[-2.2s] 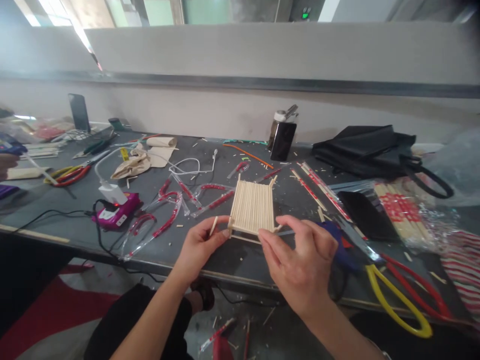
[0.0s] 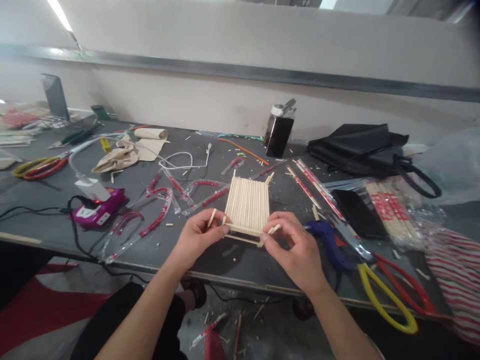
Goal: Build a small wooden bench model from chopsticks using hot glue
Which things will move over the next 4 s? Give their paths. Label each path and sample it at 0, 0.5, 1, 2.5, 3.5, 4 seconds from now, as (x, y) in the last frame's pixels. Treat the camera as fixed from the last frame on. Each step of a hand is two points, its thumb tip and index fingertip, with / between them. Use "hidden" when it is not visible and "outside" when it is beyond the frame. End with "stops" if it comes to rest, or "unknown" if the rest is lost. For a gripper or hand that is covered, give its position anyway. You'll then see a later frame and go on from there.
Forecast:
short wooden stick: (212, 217) (201, 219) (254, 257) (255, 254) (256, 237) (301, 219)
short wooden stick: (245, 230) (297, 213) (319, 276) hidden hidden (301, 248)
left hand: (230, 227)/(227, 226) (206, 222)/(208, 224) (243, 265)/(259, 259) (246, 257)/(249, 260) (242, 236)/(239, 225) (231, 239)/(233, 231)
right hand: (266, 233)/(265, 236) (317, 231)/(322, 236) (300, 288)/(297, 286) (274, 258)/(266, 252) (282, 239)/(273, 240) (313, 229)/(309, 230)

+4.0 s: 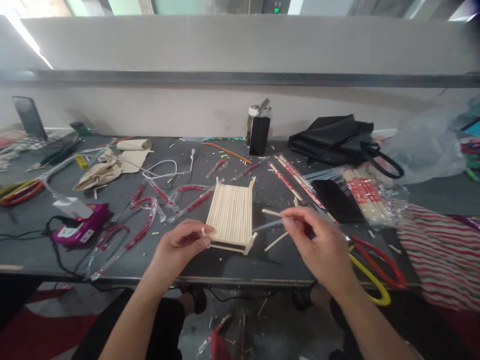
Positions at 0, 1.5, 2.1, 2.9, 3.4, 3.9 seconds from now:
short wooden stick: (275, 214) (243, 240) (249, 239) (286, 216) (279, 252) (273, 191)
left hand: (211, 241)/(213, 233) (230, 244)/(233, 241) (230, 243)/(233, 241) (229, 242)/(231, 231) (258, 255)/(258, 244) (229, 224)/(233, 210)
right hand: (284, 222)/(282, 223) (263, 239)/(255, 238) (276, 244)/(269, 225) (308, 228)/(304, 228) (302, 224)/(298, 225) (290, 194)/(286, 194)

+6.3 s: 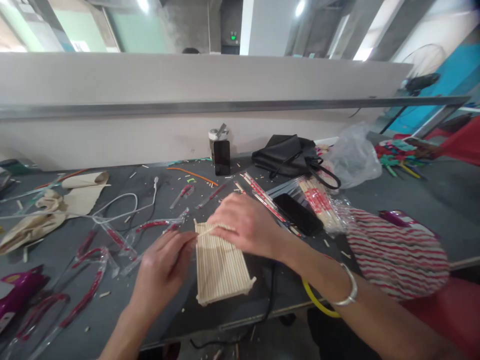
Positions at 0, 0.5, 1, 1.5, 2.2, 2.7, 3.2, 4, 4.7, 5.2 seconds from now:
short wooden stick: (203, 233) (162, 219) (141, 233) outside outside outside outside (299, 343) outside outside
pair of wooden chopsticks: hidden (243, 196) (235, 198) (327, 322) (326, 319) (337, 359) (323, 293) outside outside outside
red and clear chopstick wrapper: hidden (241, 195) (235, 198) (324, 313) (327, 334) outside hidden hidden hidden hidden
scissors with red and yellow handles: (315, 285) (315, 285) (315, 285) (315, 285) (315, 285) (315, 285) (315, 285) (315, 285) (317, 270) (399, 319)
left hand: (191, 242)/(196, 237) (171, 228)/(167, 227) (158, 240)/(156, 238) outside/(280, 358) outside outside outside (319, 359)/outside outside outside
right hand: (219, 219)/(218, 216) (248, 196)/(250, 190) (243, 200)/(245, 193) outside outside (367, 297)/(357, 310) (341, 256)/(332, 264) (330, 279)/(300, 285) (329, 293)/(322, 264) (381, 331)/(353, 292)

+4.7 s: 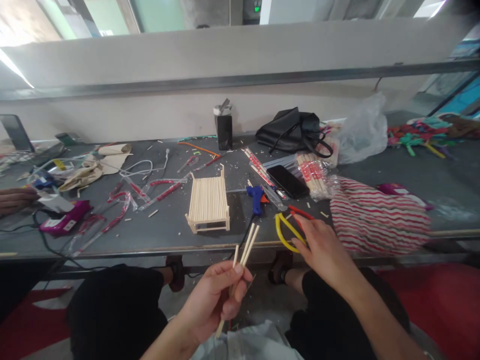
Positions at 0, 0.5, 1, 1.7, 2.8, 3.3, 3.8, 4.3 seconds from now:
short wooden stick: (235, 256) (232, 271) (267, 308) hidden hidden (259, 328) (248, 311) (239, 308)
pair of wooden chopsticks: (239, 275) (241, 272) (278, 310) (273, 332) outside (262, 336) (254, 295) (229, 309)
scissors with red and yellow handles: (289, 220) (335, 240) outside outside outside (317, 348) (318, 333) (305, 335)
left hand: (244, 267)/(250, 280) (240, 281)/(246, 296) (281, 322)/(283, 341) (274, 345)/outside outside (265, 338)/outside (246, 320)/(260, 318) (244, 296)/(247, 324)
right hand: (295, 236)/(294, 216) (316, 246)/(309, 229) outside/(310, 332) outside outside (288, 330)/(280, 321) (292, 315)/(291, 319) (275, 312)/(283, 336)

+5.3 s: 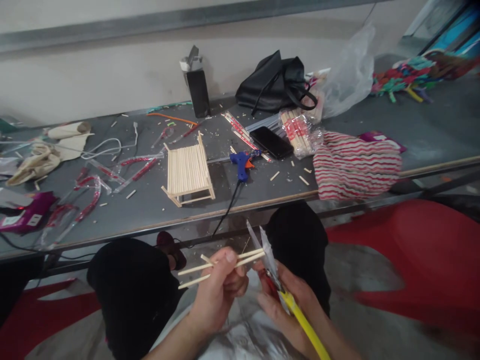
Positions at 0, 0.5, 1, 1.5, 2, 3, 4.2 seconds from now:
short wooden stick: (208, 261) (211, 267) (209, 257) (225, 261) (249, 260) (261, 266) (263, 264)
pair of wooden chopsticks: (222, 267) (223, 271) (223, 263) (227, 266) (245, 240) (257, 245) (262, 246)
scissors with red and yellow handles: (286, 295) (288, 292) (296, 278) (285, 294) (288, 289) (304, 294) (300, 292)
left hand: (234, 252)/(237, 276) (238, 256)/(237, 280) (235, 250)/(235, 274) (252, 266)/(241, 280) (248, 247)/(261, 246) (266, 256)/(268, 257) (276, 261)/(275, 261)
right hand: (258, 292)/(254, 274) (265, 285)/(260, 277) (272, 266)/(270, 265) (263, 287)/(257, 284) (266, 274)/(264, 271) (273, 288)/(280, 255) (272, 289)/(275, 260)

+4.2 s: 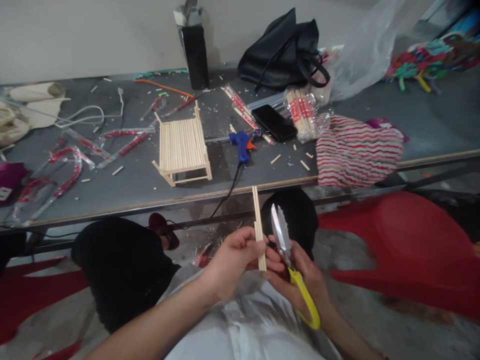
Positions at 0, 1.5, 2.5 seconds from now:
short wooden stick: (259, 245) (239, 236) (239, 212)
pair of wooden chopsticks: (259, 228) (249, 220) (246, 199)
scissors with red and yellow handles: (293, 271) (290, 234) (281, 208)
left hand: (273, 242)/(271, 242) (259, 232)/(252, 237) (254, 207)/(249, 213)
right hand: (265, 268)/(270, 242) (271, 241)/(268, 240) (262, 211)/(261, 218)

